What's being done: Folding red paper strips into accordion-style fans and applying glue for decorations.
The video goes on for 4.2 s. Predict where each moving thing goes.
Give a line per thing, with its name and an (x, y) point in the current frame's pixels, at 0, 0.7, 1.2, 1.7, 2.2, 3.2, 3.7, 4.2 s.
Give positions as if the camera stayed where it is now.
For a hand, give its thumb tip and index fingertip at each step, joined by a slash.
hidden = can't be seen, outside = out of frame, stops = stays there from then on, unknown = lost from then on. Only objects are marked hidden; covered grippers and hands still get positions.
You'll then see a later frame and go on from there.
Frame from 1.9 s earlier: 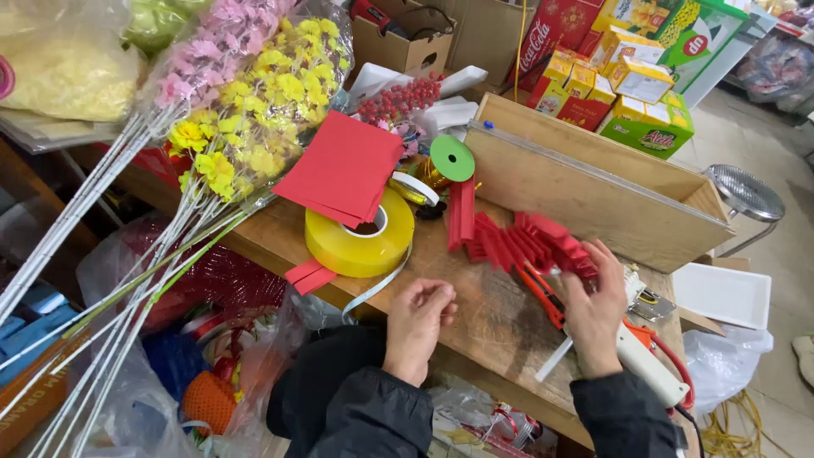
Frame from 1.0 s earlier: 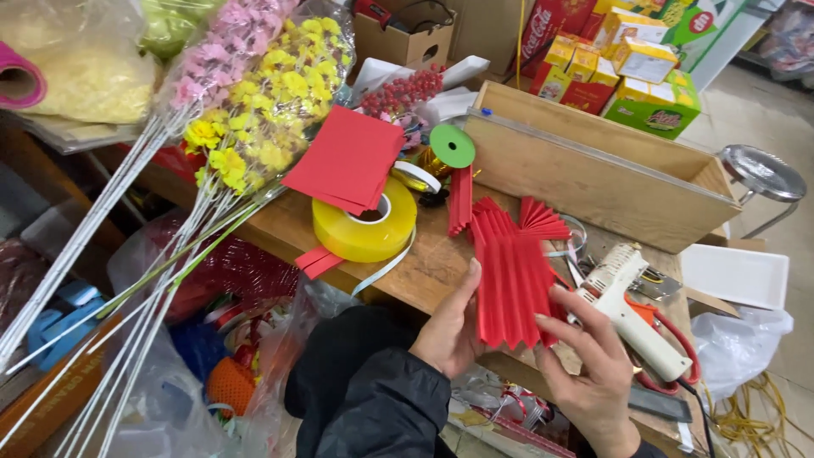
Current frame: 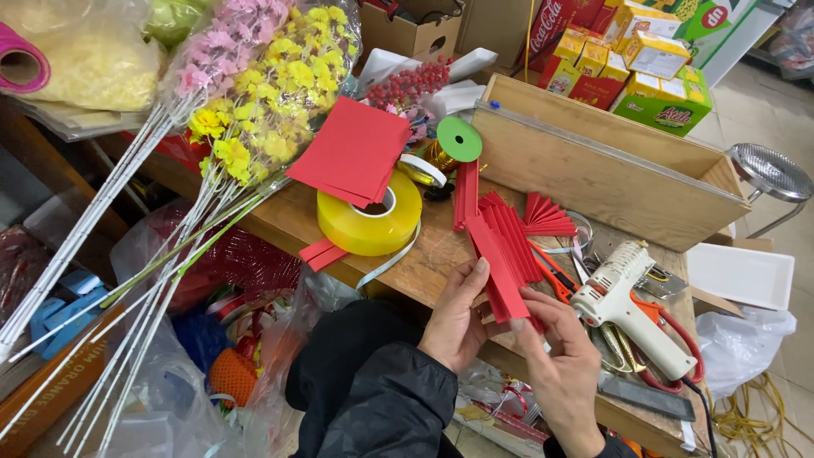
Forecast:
pleated red paper strip: (497, 270) (466, 274) (467, 266) (511, 306) (506, 325) (532, 355) (521, 332) (495, 309)
pleated red paper sheet: (519, 277) (567, 234) (505, 234) stops
left hand: (482, 262)/(494, 264) (448, 259)/(452, 249) (442, 244)/(462, 232) (487, 308)/(490, 312) (506, 321)/(511, 320) (509, 337)/(517, 334) (481, 306)/(496, 318) (504, 324)/(499, 324)
right hand: (517, 321)/(519, 301) (626, 274)/(623, 263) (480, 289)/(496, 262) (541, 327)/(525, 314) (501, 350)/(493, 324) (514, 360)/(519, 348) (528, 374)/(527, 364) (513, 351)/(513, 330)

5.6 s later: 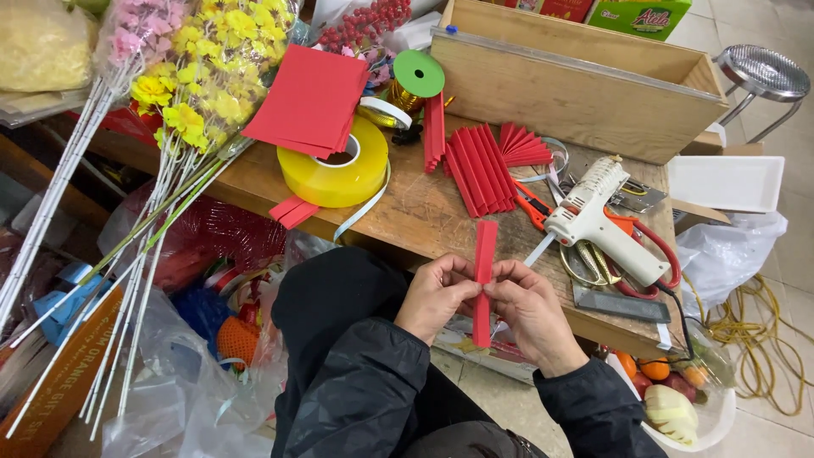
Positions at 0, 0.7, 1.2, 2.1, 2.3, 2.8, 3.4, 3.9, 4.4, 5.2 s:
pleated red paper strip: (483, 284) (487, 292) (473, 295) (506, 256) (506, 255) (513, 254) (510, 254) (508, 261) (508, 269) (505, 270)
left hand: (484, 286)/(483, 272) (479, 293)/(480, 281) (458, 281)/(465, 273) (486, 271)/(477, 242) (486, 271)/(481, 243) (488, 275)/(484, 245) (486, 265)/(483, 249) (499, 275)/(499, 256) (506, 280)/(502, 269) (505, 278)/(501, 272)
right hand: (478, 286)/(481, 273) (507, 273)/(514, 217) (477, 349)/(480, 251) (519, 277)/(527, 227) (524, 273)/(528, 228) (538, 267)/(541, 222) (533, 267)/(549, 224) (527, 280)/(566, 217) (530, 277)/(562, 220) (530, 278)/(571, 216)

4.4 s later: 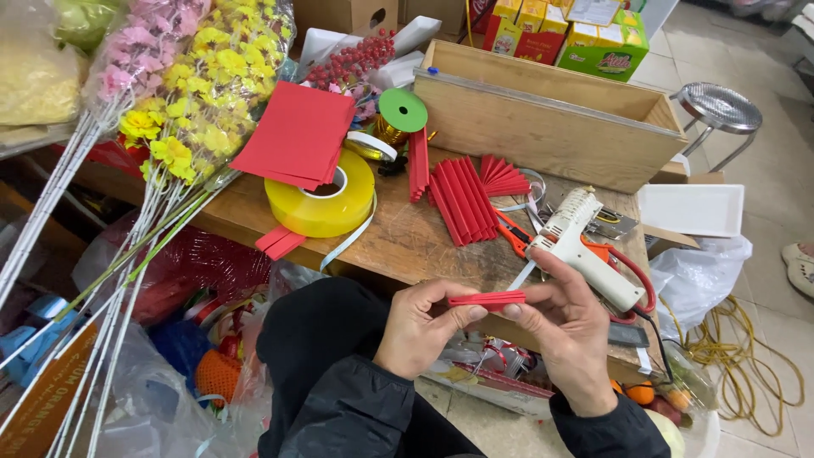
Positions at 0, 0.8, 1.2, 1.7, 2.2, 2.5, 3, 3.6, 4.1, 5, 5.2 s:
pleated red paper strip: (487, 300) (484, 301) (500, 297) (509, 301) (482, 285) (464, 262) (436, 244) (437, 240) (440, 243) stops
white hot glue gun: (577, 243) (577, 243) (577, 243) (577, 243) (577, 243) (569, 239) (639, 235) (558, 333) (545, 333) stops
left hand: (484, 311)/(481, 300) (484, 309)/(480, 303) (481, 311)/(475, 306) (476, 307)/(488, 303) (457, 298)/(462, 283) (445, 284)/(440, 263) (418, 271)/(411, 248) (426, 273)/(413, 248) (429, 275)/(417, 249) stops
right hand: (507, 307)/(536, 252) (508, 308)/(544, 248) (523, 302)/(563, 246) (529, 306)/(566, 253) (538, 294)/(574, 231) (555, 276)/(585, 236) (601, 267)/(618, 264) (533, 375)/(533, 400) (522, 368)/(533, 405) (522, 370)/(539, 411) (523, 370)/(541, 412)

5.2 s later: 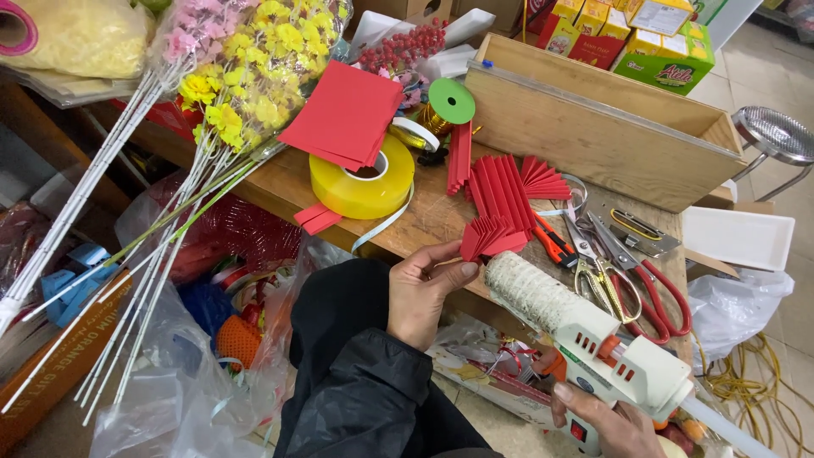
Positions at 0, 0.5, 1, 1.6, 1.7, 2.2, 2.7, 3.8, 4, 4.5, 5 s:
pleated red paper strip: (491, 239) (490, 239) (489, 240) (489, 241) (490, 241) (489, 243) (472, 233) (491, 257) (521, 284) (541, 289) (541, 285)
white hot glue gun: (590, 341) (593, 342) (605, 336) (616, 334) (619, 333) (624, 333) (599, 333) (625, 255) stops
left hand: (476, 269)/(466, 243) (476, 270)/(465, 243) (476, 270)/(464, 242) (476, 269)/(467, 243) (476, 269)/(467, 243) (476, 270)/(467, 244) (461, 257)/(452, 238) (468, 267)/(472, 258) (491, 288)/(506, 280) (494, 289)/(508, 280) (515, 303)/(512, 275)
right hand: (556, 376)/(570, 421) (560, 406)/(562, 422) (566, 374)/(576, 418) (571, 373)/(573, 393) (573, 379)/(580, 407) (581, 368)/(570, 362) (600, 370)/(625, 314) (524, 318)/(528, 248) (520, 329)/(518, 222) (527, 320)/(549, 250) (531, 311)/(556, 265)

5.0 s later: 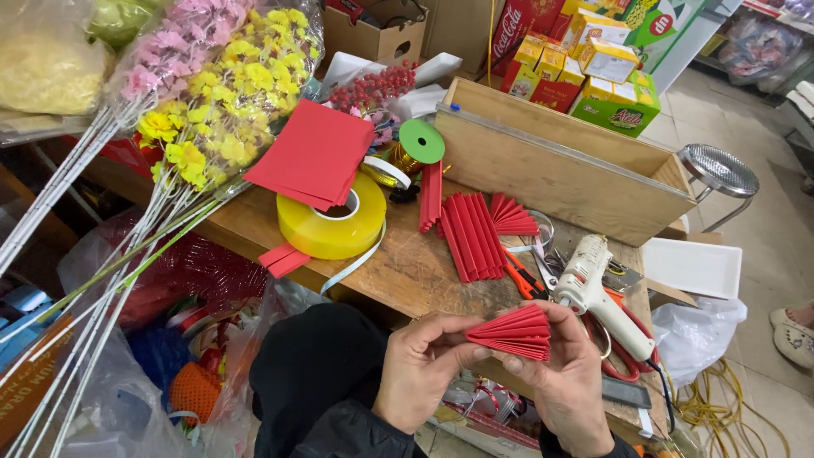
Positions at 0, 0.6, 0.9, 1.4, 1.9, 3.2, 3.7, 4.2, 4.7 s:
pleated red paper strip: (514, 333) (509, 337) (507, 340) (487, 340) (276, 260) (304, 243) (297, 247) (289, 251) (292, 254)
red paper fan: (276, 254) (276, 254) (276, 254) (276, 254) (276, 254) (276, 254) (276, 254) (276, 254) (232, 274)
left hand: (489, 353)/(485, 323) (483, 346)/(482, 325) (483, 346)/(482, 332) (484, 348)/(477, 346) (281, 266)/(282, 264) (305, 244)/(299, 251) (294, 242)/(278, 243) (302, 260)/(285, 261) (249, 285)/(231, 274)
right hand: (505, 360)/(528, 310) (528, 356)/(538, 325) (530, 351)/(535, 340) (506, 345)/(510, 339) (372, 271)/(377, 233) (331, 239)/(337, 191) (335, 248)/(329, 201) (333, 251)/(325, 204) (341, 251)/(328, 211)

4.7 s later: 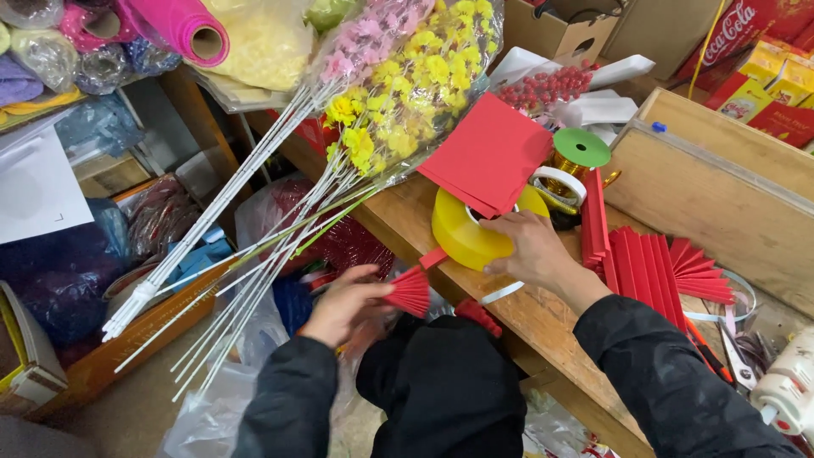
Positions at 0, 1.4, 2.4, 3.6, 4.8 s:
red paper fan: (408, 291) outside (665, 448) (607, 439) outside
yellow tape roll: (490, 226) (515, 252) stops
left hand: (397, 286)/(377, 267) (564, 408)/(558, 381) (553, 389)/(539, 349) (476, 353)/(485, 332) (496, 408)/(479, 364)
right hand: (489, 271)/(483, 225) (646, 405)/(644, 386) (625, 403)/(612, 354) (601, 384)/(596, 366) (587, 394)/(573, 354)

